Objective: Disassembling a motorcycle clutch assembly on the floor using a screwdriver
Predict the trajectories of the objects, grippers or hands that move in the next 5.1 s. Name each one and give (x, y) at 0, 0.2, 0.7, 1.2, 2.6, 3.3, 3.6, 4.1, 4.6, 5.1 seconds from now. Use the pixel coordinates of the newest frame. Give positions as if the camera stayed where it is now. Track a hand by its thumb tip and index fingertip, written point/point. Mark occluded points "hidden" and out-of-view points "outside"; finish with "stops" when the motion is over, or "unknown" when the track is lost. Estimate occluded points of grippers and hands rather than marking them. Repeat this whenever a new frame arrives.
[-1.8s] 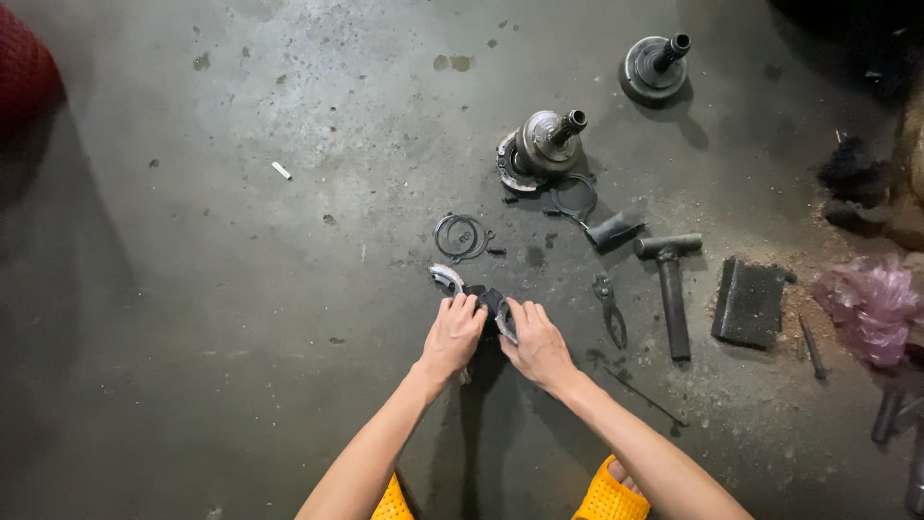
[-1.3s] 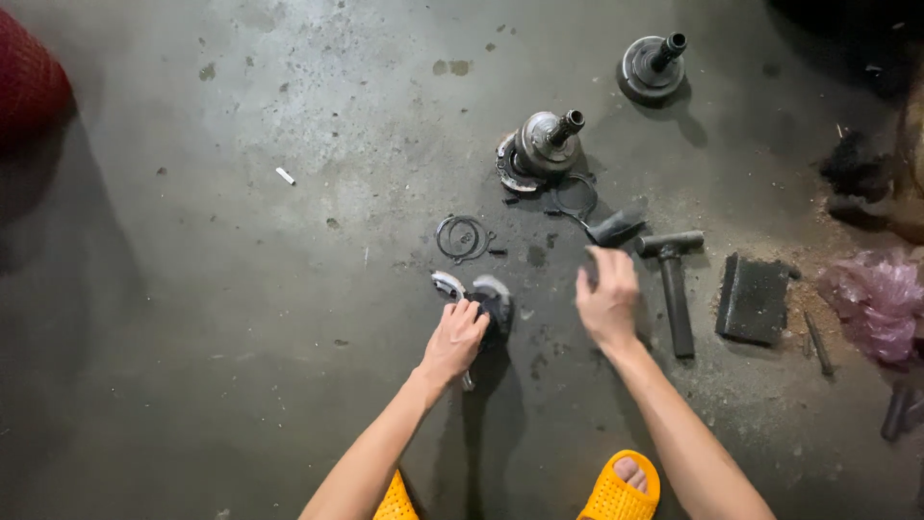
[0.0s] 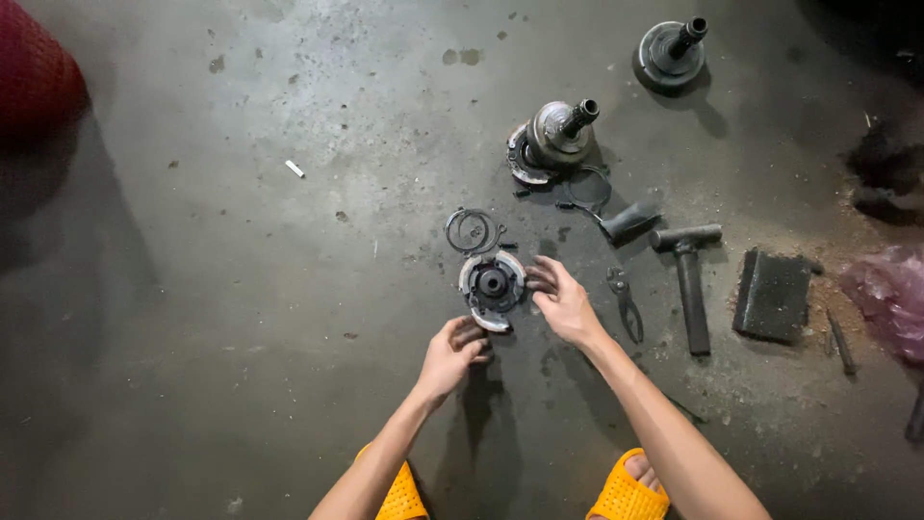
round clutch shoe assembly: (492, 285) (492, 285) (514, 293) (515, 295) (509, 281) stops
metal pliers: (625, 303) (625, 303) (625, 303) (625, 303) (625, 303) (625, 303) (625, 303) (668, 255) (537, 322) (523, 327)
small black spring: (564, 205) (564, 205) (564, 205) (564, 205) (565, 185) (520, 336) (504, 313) (490, 294) (488, 285) (495, 292)
left hand: (477, 344)/(462, 316) (483, 328)/(458, 271) (498, 352)/(481, 294) (503, 334)/(495, 276) (457, 305)/(458, 294) (518, 348)/(517, 337) (506, 330)/(505, 310) (484, 294)/(485, 281) (482, 292)/(480, 276) (492, 296)/(490, 280)
right hand: (539, 299)/(538, 259) (542, 295)/(541, 257) (557, 310)/(563, 298) (545, 298)/(547, 278) (561, 211)/(564, 205) (528, 335)/(528, 327) (565, 296)/(573, 283) (630, 268)/(643, 252) (534, 337)/(526, 359) (525, 345)/(526, 362)

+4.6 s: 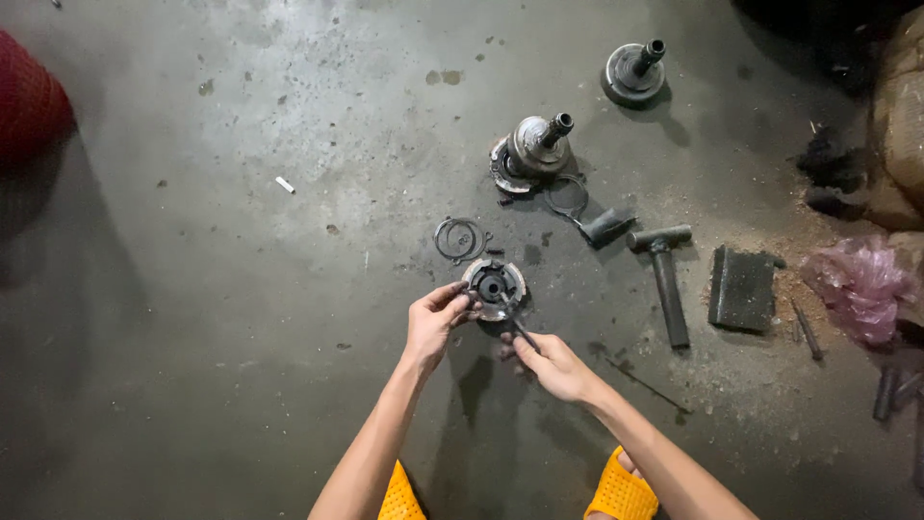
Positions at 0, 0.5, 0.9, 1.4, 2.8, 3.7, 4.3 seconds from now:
metal pliers: (518, 324) (505, 330) (509, 335) (509, 337) (513, 334) (499, 331) (504, 332)
small black spring: (471, 292) (477, 297) (483, 304) (484, 307) (462, 287) (471, 298) (482, 300)
left hand: (465, 299)/(462, 284) (474, 302)/(472, 287) (477, 309)/(485, 299) (476, 316)/(487, 302) (456, 296)/(464, 279) (461, 300)/(461, 290) (475, 308)/(484, 300)

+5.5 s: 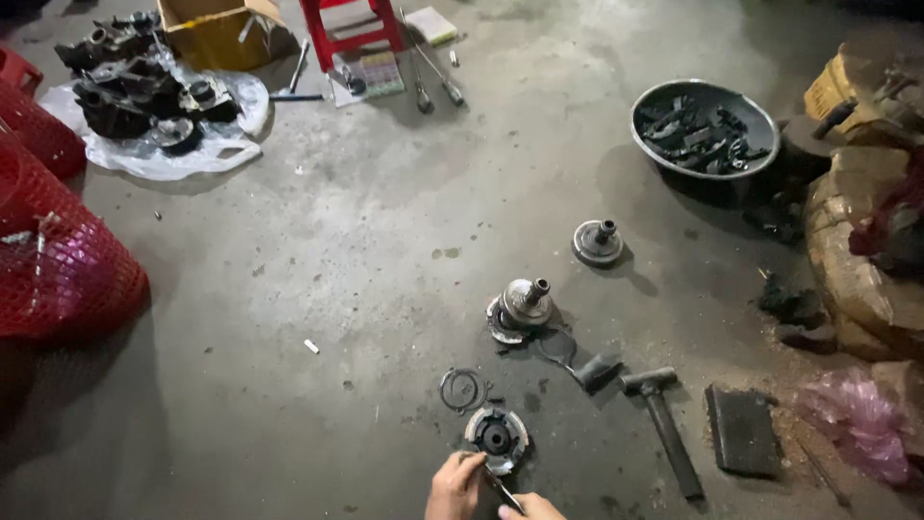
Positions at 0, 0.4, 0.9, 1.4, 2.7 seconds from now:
metal pliers: (507, 495) (539, 517) outside (509, 447) (503, 445)
small black spring: (495, 400) (495, 400) (483, 403) (469, 406) (482, 423)
left hand: (478, 470)/(484, 459) (432, 437)/(430, 420) (487, 380)/(483, 379) (456, 405)/(456, 390) (477, 427)/(483, 417)
right hand: (503, 511)/(507, 513) outside outside (509, 466)/(517, 485) (501, 460)/(516, 483)

